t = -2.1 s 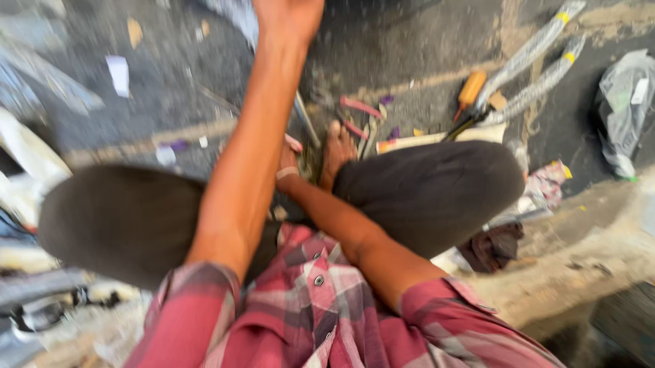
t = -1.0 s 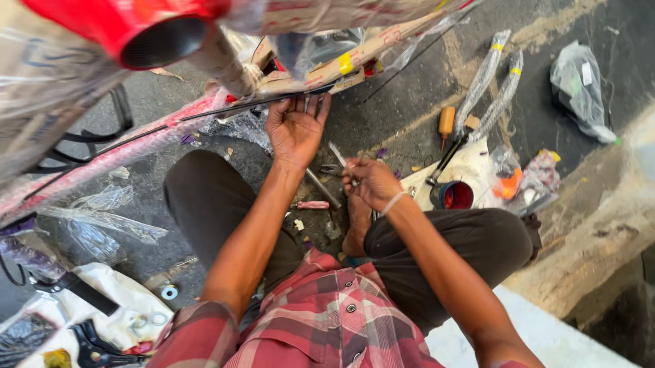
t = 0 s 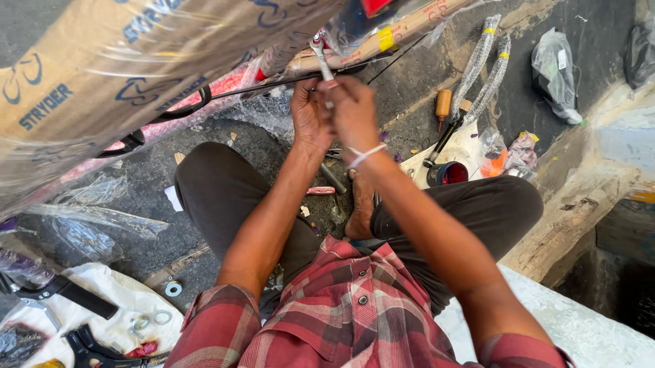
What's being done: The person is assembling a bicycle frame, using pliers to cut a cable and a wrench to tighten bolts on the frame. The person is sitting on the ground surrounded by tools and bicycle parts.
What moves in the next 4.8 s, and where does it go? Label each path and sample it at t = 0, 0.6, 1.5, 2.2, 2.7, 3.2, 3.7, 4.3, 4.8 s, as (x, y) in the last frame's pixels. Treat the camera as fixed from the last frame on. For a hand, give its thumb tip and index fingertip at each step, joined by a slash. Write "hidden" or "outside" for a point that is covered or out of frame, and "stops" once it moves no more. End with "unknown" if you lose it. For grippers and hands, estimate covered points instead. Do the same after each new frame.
silver open-ended wrench: (325, 72) (305, 64) (315, 76) (327, 64) (333, 68) (330, 69) (335, 67) (336, 73) (312, 81)
left hand: (313, 82)/(326, 81) (313, 80)/(321, 78) (316, 82)/(320, 76) (332, 78)/(331, 76) (332, 80)/(333, 84) (337, 76)/(335, 80) (326, 77)/(327, 77) (337, 77)/(338, 84) (335, 89)/(322, 83)
right hand: (334, 87)/(329, 86) (304, 77)/(297, 79) (319, 90)/(311, 89) (334, 74)/(326, 83) (332, 73)/(324, 83) (335, 80)/(327, 90) (339, 78)/(334, 88) (338, 80)/(331, 90) (318, 88)/(311, 87)

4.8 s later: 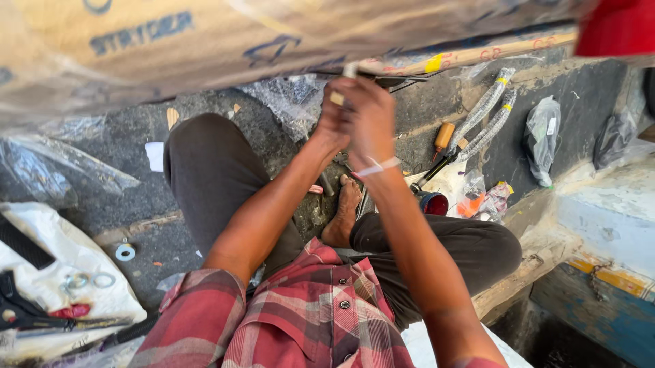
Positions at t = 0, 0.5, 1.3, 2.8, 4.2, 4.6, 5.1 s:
silver open-ended wrench: (346, 78) (330, 81) (371, 101) (353, 90) (360, 84) (332, 81) (338, 148)
left hand: (351, 91)/(340, 81) (337, 96)/(335, 89) (364, 101)/(370, 105) (341, 98)/(347, 100) (351, 94)/(354, 93) (340, 99)/(355, 93) (350, 91)/(351, 80)
right hand: (350, 86)/(343, 83) (323, 77)/(313, 74) (372, 111)/(364, 117) (351, 105)/(339, 106) (364, 97)/(352, 101) (328, 88)/(314, 91) (348, 176)/(333, 167)

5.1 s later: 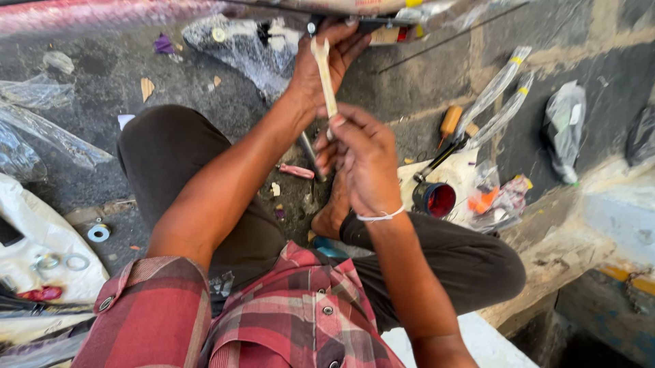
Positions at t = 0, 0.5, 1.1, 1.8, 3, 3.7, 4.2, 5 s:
silver open-ended wrench: (326, 87) (334, 62) (328, 89) hidden (352, 133) (320, 5) (332, 4) (319, 10)
left hand: (348, 28)/(350, 16) (355, 26)/(358, 16) (366, 24)/(364, 7) (371, 21)/(374, 10) (362, 21)/(361, 11) (338, 52)/(345, 44) (355, 39)/(359, 23) (342, 31)/(351, 27)
right hand: (337, 122)/(321, 113) (341, 96)/(323, 91) (336, 116)/(323, 115) (342, 88)/(344, 77) (351, 130)/(341, 131) (305, 18)/(290, 21) (340, 27)/(327, 40) (320, 30)/(308, 32)

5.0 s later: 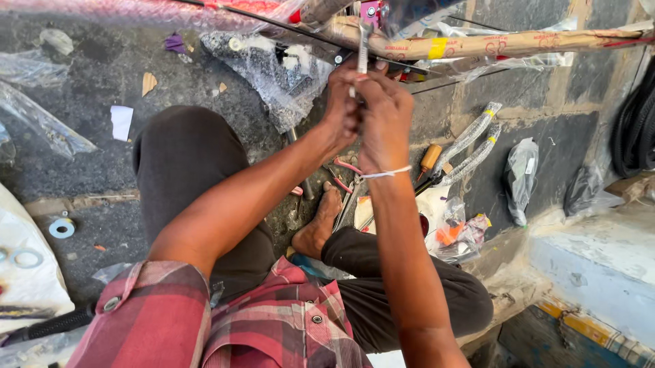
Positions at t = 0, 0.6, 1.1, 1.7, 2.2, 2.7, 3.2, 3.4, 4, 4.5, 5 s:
silver open-ended wrench: (362, 58) (372, 55) (368, 62) (360, 40) (377, 56) (348, 40) (379, 57) (355, 43) (381, 59) (383, 61) (357, 52)
left hand: (365, 75)/(374, 73) (374, 84)/(381, 82) (372, 82)/(386, 82) (369, 92)/(366, 105) (379, 81)/(381, 80) (370, 100)/(379, 95) (378, 89)/(382, 84) (376, 102)/(381, 98) (381, 93)/(387, 85) (382, 96)/(388, 85) (374, 95)/(380, 88)
right hand: (360, 74)/(348, 74) (373, 73)/(362, 74) (369, 76)/(356, 82) (350, 49)/(340, 45) (381, 73)/(368, 78) (338, 59)/(326, 50) (385, 72)/(372, 75) (348, 56)/(333, 50) (389, 72)/(377, 73) (390, 73)/(381, 71) (354, 62)/(341, 63)

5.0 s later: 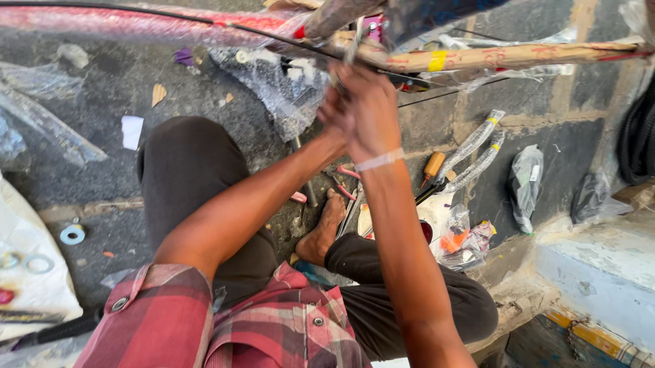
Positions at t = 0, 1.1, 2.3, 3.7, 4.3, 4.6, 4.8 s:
silver open-ended wrench: (351, 55) (367, 60) (374, 61) (375, 60) (374, 59) (370, 60) (342, 35)
right hand: (349, 65)/(337, 66) (366, 61)/(356, 62) (384, 73)/(373, 79) (383, 73)/(372, 82) (376, 76)/(367, 84) (370, 75)/(361, 80) (339, 51)/(330, 48)

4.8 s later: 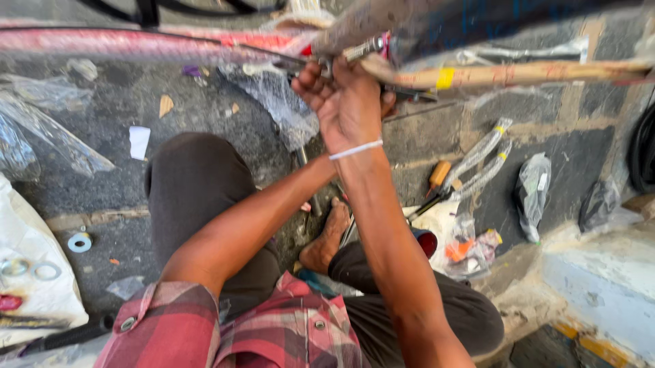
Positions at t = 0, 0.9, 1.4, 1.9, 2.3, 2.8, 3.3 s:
silver open-ended wrench: (351, 54) (370, 74) (376, 76) (379, 76) (354, 61) (388, 82) (386, 80)
left hand: (376, 118)/(379, 111) (371, 113)/(377, 103) (377, 117)/(381, 109) (378, 103)/(384, 100) (373, 114)/(377, 107) (383, 101)/(388, 99) (382, 104)/(388, 97)
right hand: (348, 70)/(339, 67) (367, 86)/(359, 84) (373, 88)/(361, 88) (386, 91)/(374, 99) (351, 72)/(342, 67) (396, 96)/(382, 101) (396, 97)/(384, 102)

